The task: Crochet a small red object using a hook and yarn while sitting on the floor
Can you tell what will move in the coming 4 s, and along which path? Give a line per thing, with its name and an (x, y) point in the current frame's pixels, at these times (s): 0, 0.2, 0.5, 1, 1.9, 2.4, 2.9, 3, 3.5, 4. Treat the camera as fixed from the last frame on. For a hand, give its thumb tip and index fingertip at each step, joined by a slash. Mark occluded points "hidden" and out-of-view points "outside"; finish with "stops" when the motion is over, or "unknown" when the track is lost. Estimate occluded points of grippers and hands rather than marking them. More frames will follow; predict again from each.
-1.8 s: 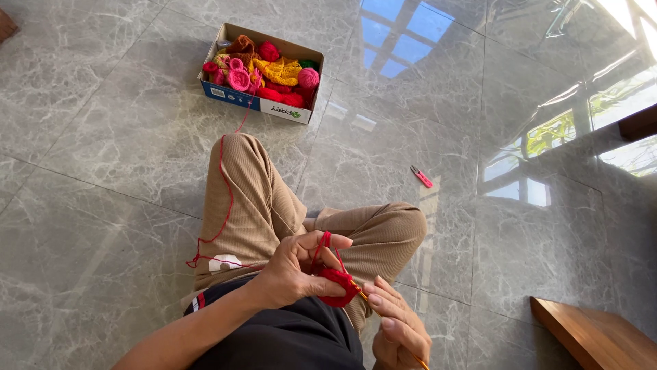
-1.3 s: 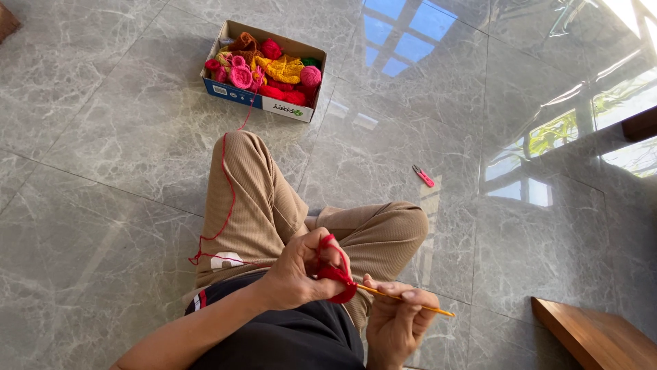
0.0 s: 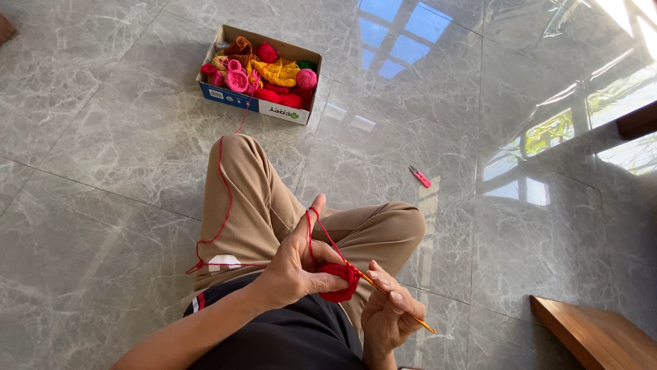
orange crochet hook: (391, 297) (392, 304) (389, 310) (379, 293) (391, 303) (390, 297) (383, 272) (381, 273) (366, 285) (375, 289)
small red crochet piece: (339, 282) (334, 282) (321, 277) (352, 296) (328, 289) (325, 271) (349, 272) (346, 272) (330, 269) (337, 284)
left hand: (340, 284)/(320, 197) (336, 285)/(320, 197) (323, 278)/(333, 203) (355, 299)/(351, 220) (333, 289)/(332, 210) (331, 283)/(344, 221) (333, 293)/(346, 230) (331, 293)/(346, 233) (338, 274)/(333, 223) (341, 293)/(345, 228)
right hand: (398, 306)/(395, 299) (397, 311)/(393, 305) (394, 317)/(394, 315) (384, 302)/(382, 297) (399, 312)/(396, 306) (408, 305)/(400, 296) (398, 284)/(391, 270) (396, 285)/(389, 271) (368, 286)/(366, 285) (385, 296)/(380, 287)

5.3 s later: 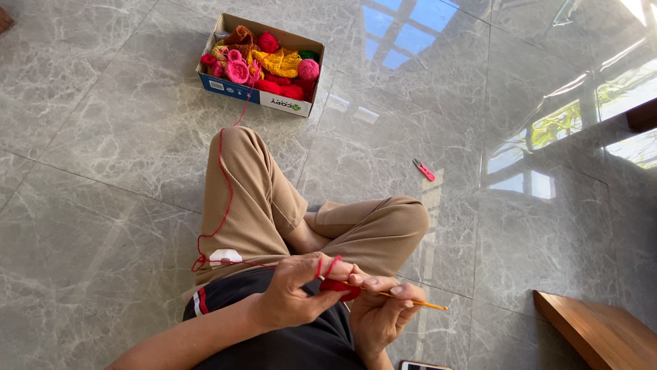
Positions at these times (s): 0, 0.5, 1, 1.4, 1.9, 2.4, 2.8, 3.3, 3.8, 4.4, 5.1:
orange crochet hook: (392, 296) (400, 297) (402, 312) (399, 302) (371, 318) (364, 299) (379, 321) (402, 307) (383, 286) (365, 283) (392, 298)
small red crochet piece: (341, 289) (338, 278) (347, 285) (354, 289) (352, 286) (346, 285) (338, 290) (336, 281) (347, 282) (339, 280) (324, 274)
left hand: (350, 291)/(350, 273) (343, 285)/(340, 270) (345, 288)/(343, 281) (350, 293)/(346, 291) (354, 287)/(345, 280) (350, 287)/(333, 209) (339, 291)/(334, 202) (342, 285)/(348, 225) (338, 276)/(356, 231) (350, 286)/(325, 207) (336, 277)/(326, 199)
right hand: (408, 306)/(397, 290) (416, 308)/(404, 292) (409, 323)/(399, 306) (414, 314)/(404, 299) (369, 324)/(368, 320) (359, 303)/(362, 304) (379, 328)/(376, 317) (414, 317)/(405, 304) (389, 298)/(383, 288) (358, 282)/(359, 281) (395, 302)/(390, 294)

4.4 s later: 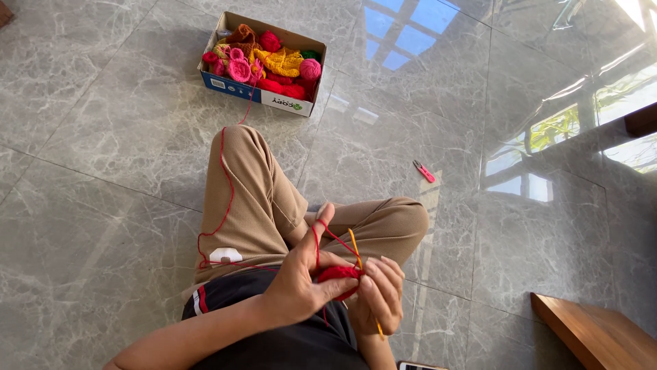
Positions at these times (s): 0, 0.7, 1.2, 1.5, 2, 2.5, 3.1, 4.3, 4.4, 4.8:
orange crochet hook: (365, 284) (393, 300) (363, 286) (387, 286) (394, 303) (390, 289) (371, 290) (386, 291) (389, 290) (399, 291)
small red crochet piece: (340, 281) (326, 274) (337, 282) (328, 280) (324, 280) (323, 278) (342, 283) (316, 265) (320, 269) (327, 276)
left hand: (352, 287)/(327, 208) (337, 278)/(329, 200) (348, 287)/(325, 205) (337, 282)/(333, 208) (332, 287)/(333, 207) (330, 286)/(345, 216) (350, 284)/(337, 209) (317, 273)/(345, 224) (330, 278)/(348, 221) (336, 281)/(338, 205)
right hand: (358, 283)/(360, 282) (395, 304)/(391, 296) (355, 287)/(358, 289) (399, 295)/(391, 283) (400, 307)/(394, 302) (408, 293)/(397, 286) (365, 298)/(368, 296) (400, 297)/(392, 289) (402, 297)/(394, 288) (412, 298)/(405, 290)

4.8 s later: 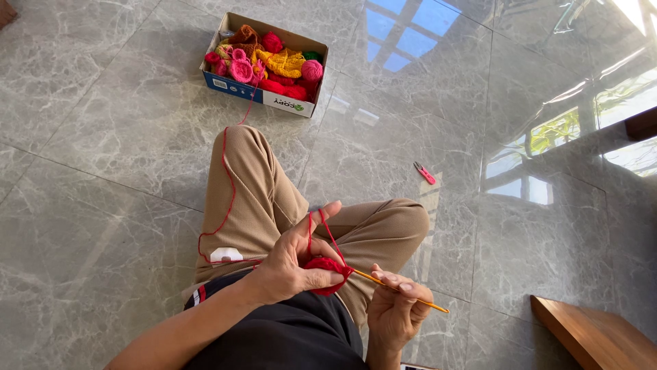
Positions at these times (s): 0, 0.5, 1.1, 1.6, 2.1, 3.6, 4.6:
orange crochet hook: (398, 291) (383, 266) (373, 259) (368, 271) (375, 271) (385, 289) (371, 283)
small red crochet piece: (326, 275) (333, 258) (331, 245) (334, 269) (335, 277) (320, 269) (336, 272)
left hand: (336, 281)/(338, 205) (345, 278)/(343, 216) (317, 243)/(334, 214) (342, 275)/(325, 206) (341, 281)/(317, 205) (328, 273)/(332, 206) (346, 279)/(336, 212)
right hand: (411, 298)/(404, 290) (396, 271)/(391, 261) (384, 262)/(378, 254) (375, 278)/(372, 269) (387, 279)/(382, 266) (395, 298)/(392, 292) (371, 283)/(371, 281)

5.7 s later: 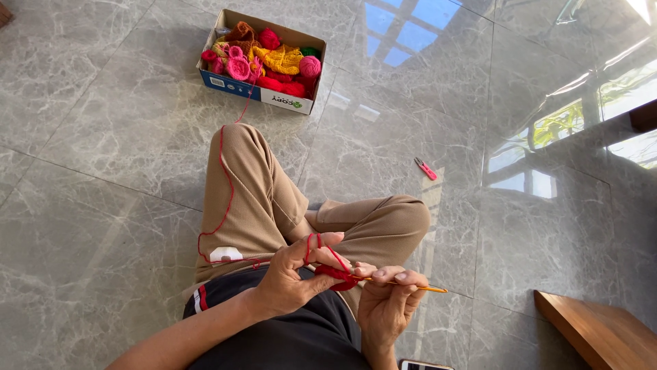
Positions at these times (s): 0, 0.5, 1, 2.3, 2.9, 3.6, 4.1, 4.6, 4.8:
orange crochet hook: (395, 284) (386, 324) (363, 289) (368, 288) (389, 299) (370, 287) (381, 297) (389, 295) (386, 283)
small red crochet piece: (338, 277) (342, 276) (339, 282) (340, 285) (327, 279) (343, 290) (322, 273) (314, 261) (332, 271)
left hand: (339, 283)/(342, 238) (347, 279)/(345, 261) (342, 284)/(333, 212) (348, 285)/(342, 216) (331, 283)/(330, 202) (350, 294)/(341, 216) (329, 275)/(340, 217) (322, 266)/(342, 232) (343, 278)/(347, 226)
right hand: (412, 289)/(400, 279) (383, 318)/(386, 316) (361, 293)/(359, 290) (365, 291)/(362, 289) (395, 306)/(389, 298) (369, 290)/(367, 286) (384, 302)/(379, 298) (402, 301)/(396, 295) (397, 291)/(391, 283)

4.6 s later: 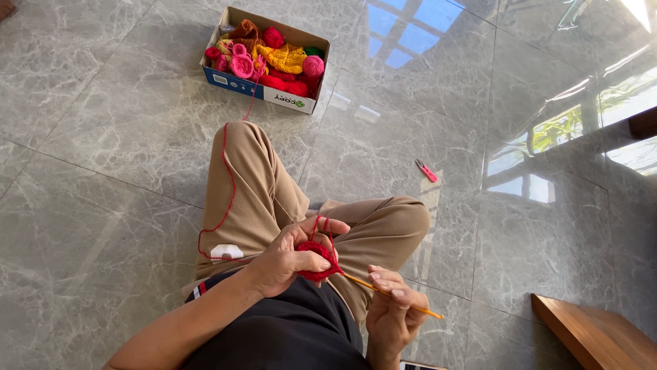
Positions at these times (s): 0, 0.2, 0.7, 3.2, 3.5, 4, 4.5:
orange crochet hook: (390, 295) (388, 283) (391, 277) (498, 313) (446, 284) (462, 279) (447, 300)
small red crochet piece: (316, 260) (334, 270) (369, 288) (481, 329) (421, 292) (435, 290) (416, 300)
red yarn strand: (214, 229) (214, 230) (222, 224) (116, 167) (226, 219) (329, 247) (311, 272)
left hand: (325, 265)/(345, 231) (345, 277)/(350, 225) (316, 250)/(315, 247) outside (194, 189)/(182, 137) (293, 242)/(296, 267) (301, 288)/(294, 308)
right hand: (403, 302)/(397, 296) (398, 291)/(393, 283) (407, 282)/(396, 272) (516, 319)/(510, 309) (450, 278)/(446, 273) (471, 282)/(468, 273) (456, 305)/(451, 296)

